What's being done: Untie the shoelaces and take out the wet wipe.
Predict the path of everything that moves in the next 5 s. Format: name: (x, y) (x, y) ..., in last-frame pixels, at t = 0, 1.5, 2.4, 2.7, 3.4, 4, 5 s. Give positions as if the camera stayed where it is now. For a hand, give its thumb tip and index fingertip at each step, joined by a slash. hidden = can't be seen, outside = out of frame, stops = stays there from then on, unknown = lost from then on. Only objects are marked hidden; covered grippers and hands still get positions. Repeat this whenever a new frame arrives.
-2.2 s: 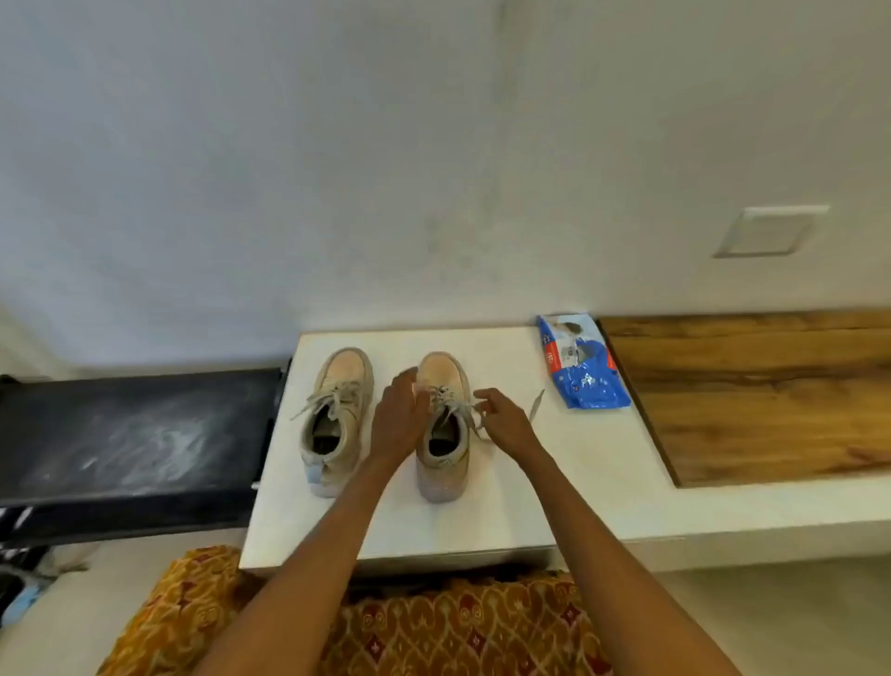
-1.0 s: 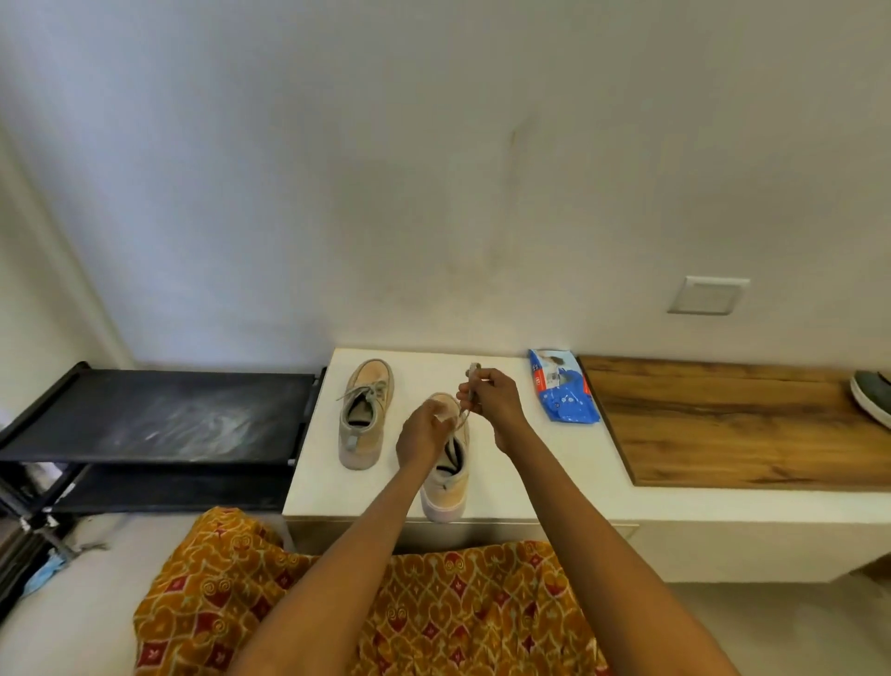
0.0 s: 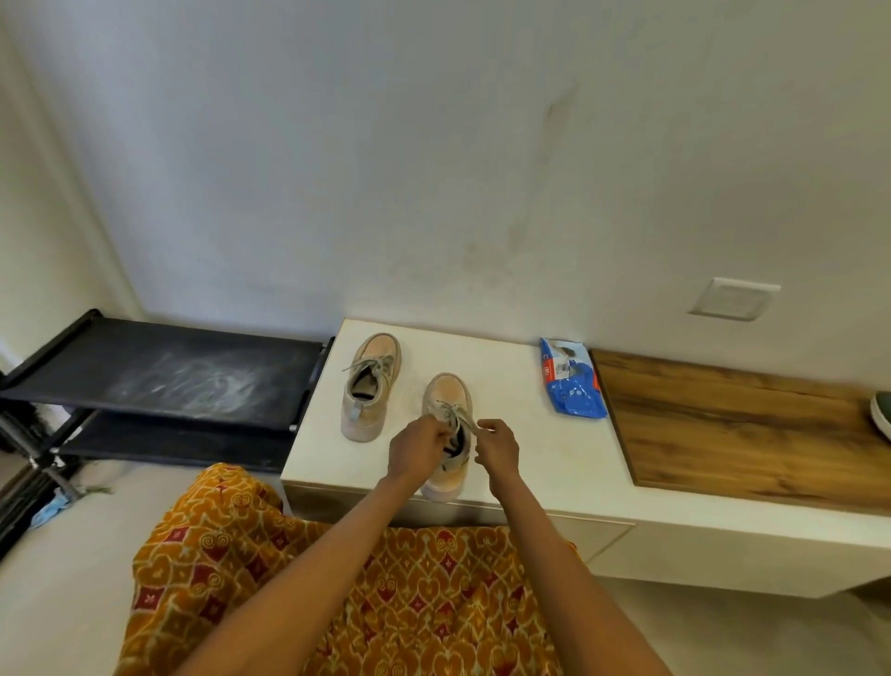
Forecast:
beige lace-up shoe: (447, 435) (446, 436) (445, 435) (446, 435) (446, 434) (464, 400) (464, 400)
left hand: (447, 430)/(449, 435) (458, 441)/(460, 410) (459, 437)/(455, 438) (462, 451)/(456, 440) (455, 440)/(452, 439) (508, 373)/(514, 365) (571, 411)/(553, 394)
right hand: (475, 427)/(476, 425) (484, 436)/(488, 431) (473, 435)/(470, 447) (455, 425)/(457, 450) (459, 437)/(478, 425) (517, 383)/(510, 388) (584, 354)/(582, 357)

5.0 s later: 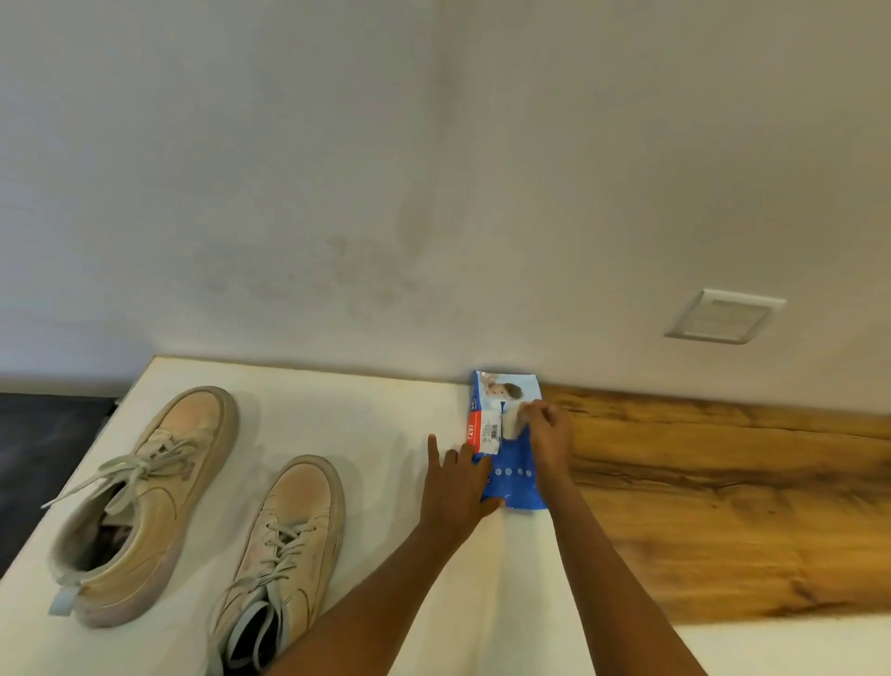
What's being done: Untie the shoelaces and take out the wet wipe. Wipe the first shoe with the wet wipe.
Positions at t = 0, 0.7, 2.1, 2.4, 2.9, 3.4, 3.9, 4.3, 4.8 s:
beige lace-up shoe: (278, 571) (278, 571) outside outside outside outside outside stops
white wet wipe: (514, 420) (463, 413) (352, 604) (310, 612) (264, 618) (270, 628) (224, 624) (230, 631) (224, 650)
left hand: (507, 498)/(482, 465) (426, 433)/(439, 433) outside/(203, 666) outside/(156, 674) outside/(188, 647) outside/(184, 636) outside/(178, 630) outside/(181, 625) outside/(178, 621)
right hand: (525, 406)/(522, 411) (478, 425)/(476, 418) (353, 603)/(349, 587) (320, 614)/(318, 591) outside/(239, 629) outside/(263, 649) (233, 634)/(243, 618) (237, 636)/(242, 630) (222, 674)/(228, 662)

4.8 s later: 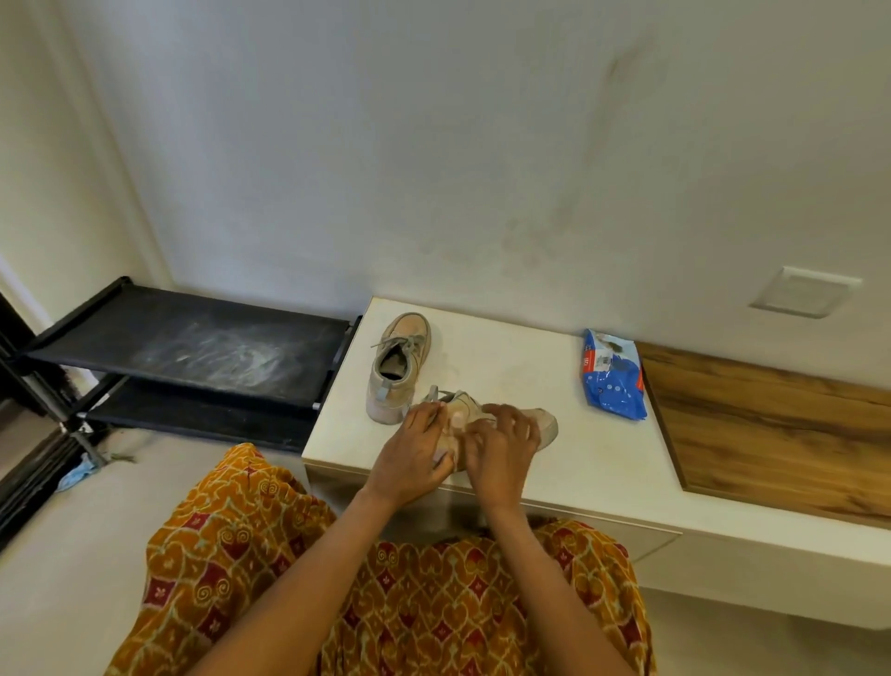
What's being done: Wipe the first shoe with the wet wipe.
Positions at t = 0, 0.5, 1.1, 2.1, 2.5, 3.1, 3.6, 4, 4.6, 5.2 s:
white wet wipe: (469, 422) (457, 425) (467, 446) (479, 411) (467, 415) (499, 416) (476, 413) (470, 421) (433, 412) (459, 407)
left hand: (455, 449)/(447, 403) (455, 451)/(453, 410) (447, 447)/(444, 408) (449, 445)/(441, 407) (452, 447)/(446, 412) (446, 447)/(442, 412) (447, 447)/(441, 413) (446, 448)/(441, 412) (427, 433)/(428, 399) (435, 444)/(435, 406)
right hand: (471, 430)/(468, 431) (458, 442)/(458, 436) (472, 446)/(476, 444) (486, 412)/(489, 413) (473, 413)/(474, 416) (513, 417)/(512, 417) (486, 410)/(487, 411) (479, 413)/(482, 412) (441, 415)/(441, 419) (469, 406)/(470, 408)

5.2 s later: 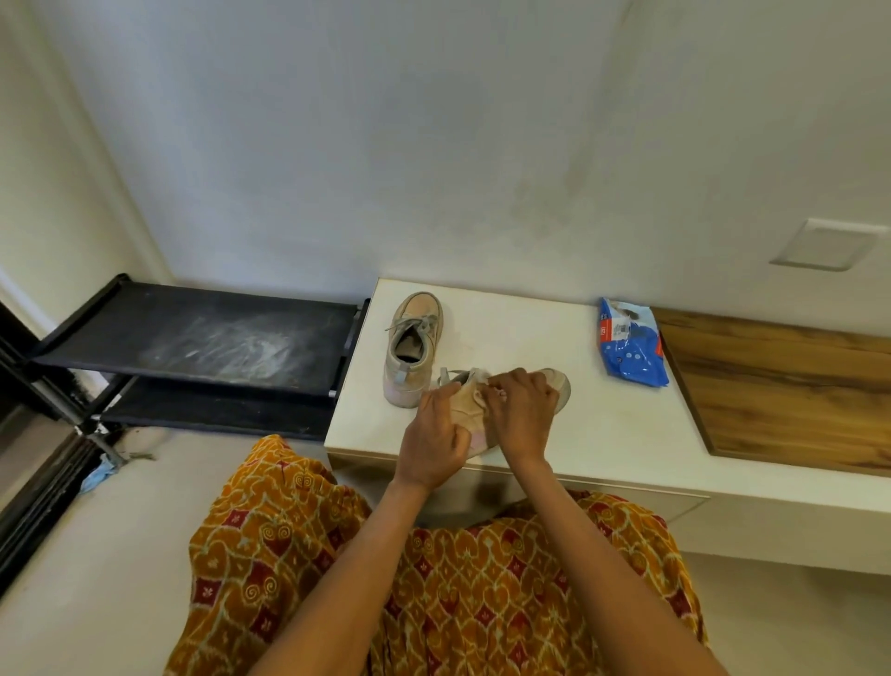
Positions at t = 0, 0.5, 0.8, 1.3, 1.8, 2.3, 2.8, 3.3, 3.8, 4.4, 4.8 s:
beige lace-up shoe: (490, 408) (495, 409) (508, 423) (500, 403) (496, 396) (493, 391) stops
white wet wipe: (480, 386) (488, 375) (535, 412) (515, 417) (539, 402) (515, 392) (516, 398) (504, 384) stops
left hand: (461, 425)/(457, 387) (470, 435)/(475, 403) (488, 464)/(493, 436) (476, 447)/(476, 412) (475, 434)/(476, 397) (481, 425)/(472, 387) (480, 422)/(475, 389) (478, 423)/(475, 388) (477, 421)/(475, 389) (476, 418)/(475, 387) (481, 414)/(479, 387)
right hand: (491, 384)/(492, 386) (496, 374)/(500, 378) (544, 410)/(548, 408) (529, 410)/(529, 411) (547, 394)/(551, 398) (526, 389)/(526, 389) (519, 393)/(525, 389) (509, 387)/(510, 383) (519, 381)/(521, 378) (514, 399)/(513, 391) (515, 381)/(515, 376)

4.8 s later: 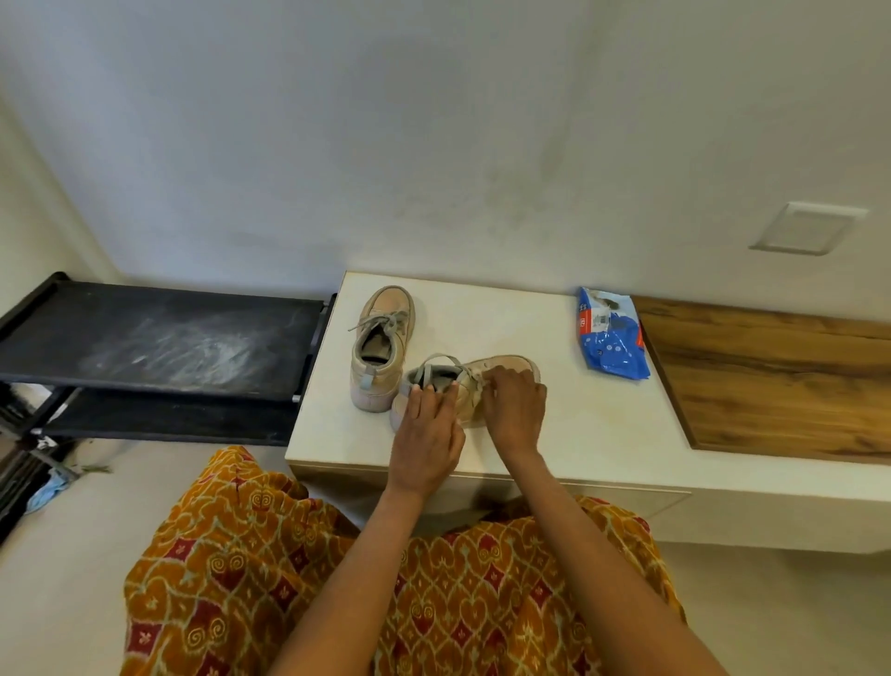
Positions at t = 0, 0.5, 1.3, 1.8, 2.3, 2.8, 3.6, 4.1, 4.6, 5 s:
beige lace-up shoe: (466, 390) (478, 414) (476, 408) stops
white wet wipe: (482, 383) (475, 399) (489, 412) (479, 407) (474, 392) (487, 390) (517, 399) (542, 360) (544, 369) (524, 388)
left hand: (454, 418)/(453, 389) (441, 426)/(448, 397) (445, 436)/(452, 400) (441, 434)/(450, 395) (441, 442)/(449, 397) (442, 442)/(451, 396) (447, 441)/(455, 396) (447, 431)/(454, 393) (497, 434)/(472, 383) (479, 427)/(475, 378)
right hand: (491, 380)/(491, 374) (481, 395)/(475, 389) (492, 420)/(486, 409) (483, 416)/(477, 409) (488, 398)/(481, 387) (495, 414)/(496, 402) (529, 417)/(522, 407) (544, 363)/(536, 361) (546, 367)/(540, 350) (537, 399)/(532, 385)

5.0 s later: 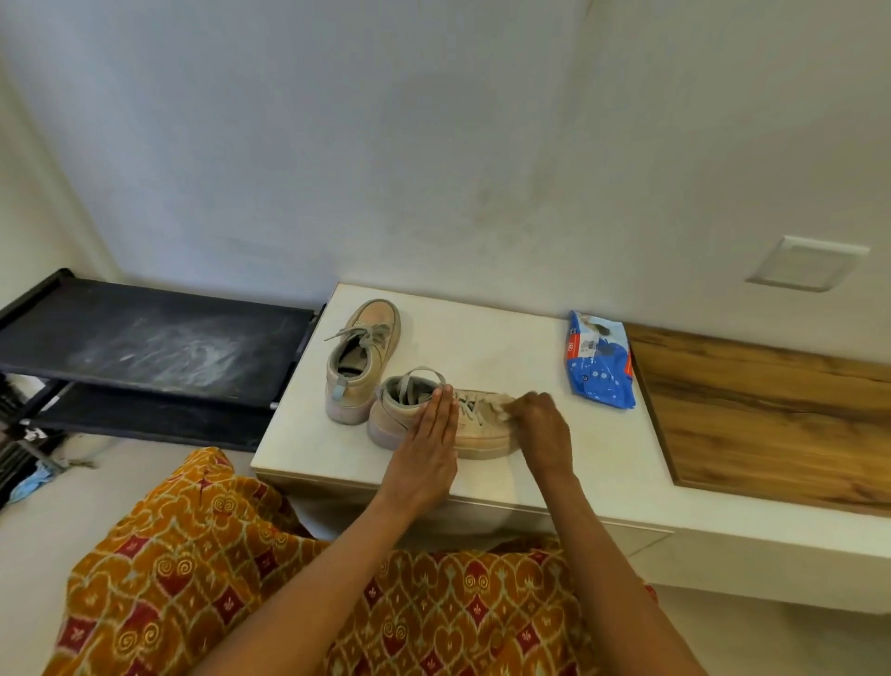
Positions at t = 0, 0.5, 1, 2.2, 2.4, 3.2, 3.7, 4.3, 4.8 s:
white wet wipe: (500, 411) (503, 390) (493, 390) (451, 418) (452, 421) hidden hidden (509, 417) (516, 402)
left hand: (447, 448)/(447, 397) (446, 449)/(449, 400) (455, 450)/(455, 398) (431, 445)/(442, 392) (433, 451)/(442, 396) (431, 449)/(438, 396) (428, 452)/(436, 399) (427, 451)/(436, 396) (435, 449)/(437, 396)
right hand: (512, 423)/(508, 409) (514, 402)/(512, 401) (498, 398)/(497, 395) (453, 419)/(451, 402) (452, 427)/(448, 409) (462, 435)/(464, 432) (473, 453)/(469, 432) (510, 425)/(508, 416) (520, 406)/(514, 403)

